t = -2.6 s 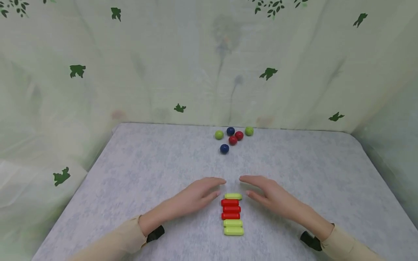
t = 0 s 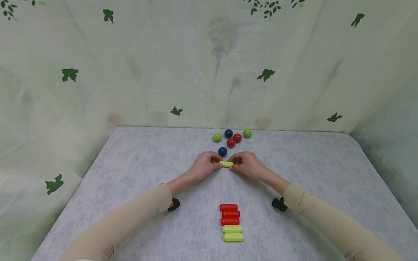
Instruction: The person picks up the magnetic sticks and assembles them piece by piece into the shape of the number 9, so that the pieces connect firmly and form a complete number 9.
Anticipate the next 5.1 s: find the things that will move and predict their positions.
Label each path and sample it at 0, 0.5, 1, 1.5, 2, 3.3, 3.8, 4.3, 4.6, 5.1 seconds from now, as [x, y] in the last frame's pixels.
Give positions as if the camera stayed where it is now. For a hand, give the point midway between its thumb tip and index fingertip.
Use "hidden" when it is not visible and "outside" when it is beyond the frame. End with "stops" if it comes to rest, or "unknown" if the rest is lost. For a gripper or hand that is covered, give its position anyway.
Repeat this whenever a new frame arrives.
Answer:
green magnetic ball: [248, 133] [248, 133] [248, 133] [247, 135] [247, 149] [238, 165] stops
blue magnetic ball: [223, 152] [223, 152] [223, 152] [223, 152] [223, 152] [223, 152] [222, 153] [216, 156] [213, 159] [215, 162]
left hand: [216, 163] [216, 163] [216, 164] [216, 164] [216, 164] [212, 157] [219, 152] [213, 155] [209, 159] [211, 162]
right hand: [223, 166] [234, 150] [241, 131] [240, 135] [240, 148] [229, 166] stops

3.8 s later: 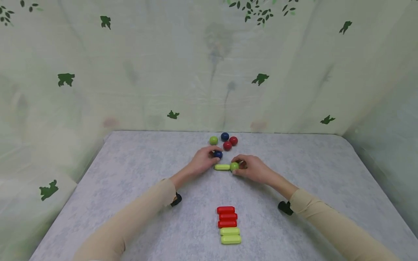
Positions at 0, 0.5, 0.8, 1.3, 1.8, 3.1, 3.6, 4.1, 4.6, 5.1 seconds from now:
blue magnetic ball: [218, 155] [213, 158] [210, 162] [212, 165] stops
red magnetic stick: [225, 210] [225, 210] [225, 210] [225, 210] [225, 210] [223, 193] [209, 177] stops
left hand: [215, 155] [210, 158] [206, 161] [208, 165] [216, 182] [216, 191] [203, 175] [203, 173] [194, 159] [200, 147]

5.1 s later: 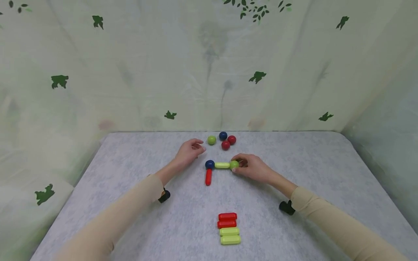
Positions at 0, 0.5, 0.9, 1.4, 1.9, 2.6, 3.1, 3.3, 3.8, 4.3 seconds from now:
green magnetic ball: [212, 140] [212, 140] [212, 140] [210, 144] [204, 164] [206, 188] stops
left hand: [198, 146] [206, 137] [208, 138] [205, 142] [200, 162] [202, 187] stops
right hand: [225, 166] [226, 166] [226, 166] [226, 166] [226, 166] [226, 166] [218, 170] [209, 176] [203, 179] [203, 178]

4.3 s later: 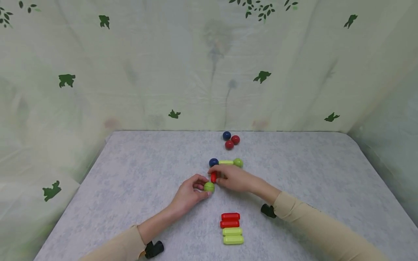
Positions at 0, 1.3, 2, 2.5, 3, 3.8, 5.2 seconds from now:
red magnetic stick: [231, 216] [231, 216] [230, 217] [232, 199] [227, 191] stops
right hand: [206, 178] [216, 185] [223, 216] [225, 200] [220, 191] [224, 182] [219, 219]

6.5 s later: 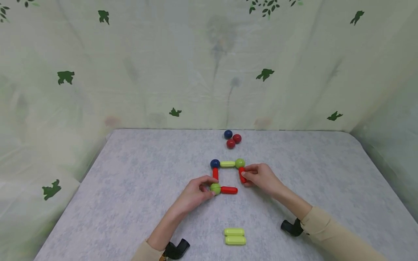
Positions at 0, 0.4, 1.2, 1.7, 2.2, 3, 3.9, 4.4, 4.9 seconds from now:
red magnetic ball: [231, 144] [231, 144] [231, 144] [230, 144] [233, 150] [246, 171] [242, 190] stops
right hand: [237, 172] [236, 174] [231, 146] [222, 145] [226, 150] [237, 172] [235, 187] [233, 178] [234, 177]

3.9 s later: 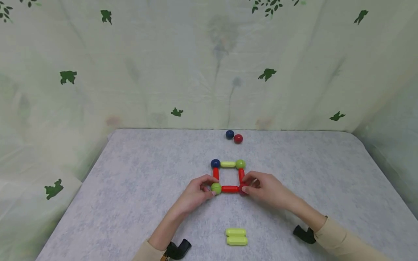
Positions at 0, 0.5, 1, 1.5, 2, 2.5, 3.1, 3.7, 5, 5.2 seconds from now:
yellow-green magnetic stick: [236, 232] [236, 232] [236, 232] [236, 232] [236, 232] [236, 232] [236, 232] [236, 232] [246, 204] [245, 204]
right hand: [236, 187] [235, 178] [236, 177] [236, 176] [236, 176] [236, 175] [243, 181] [230, 230] [239, 203] [238, 202]

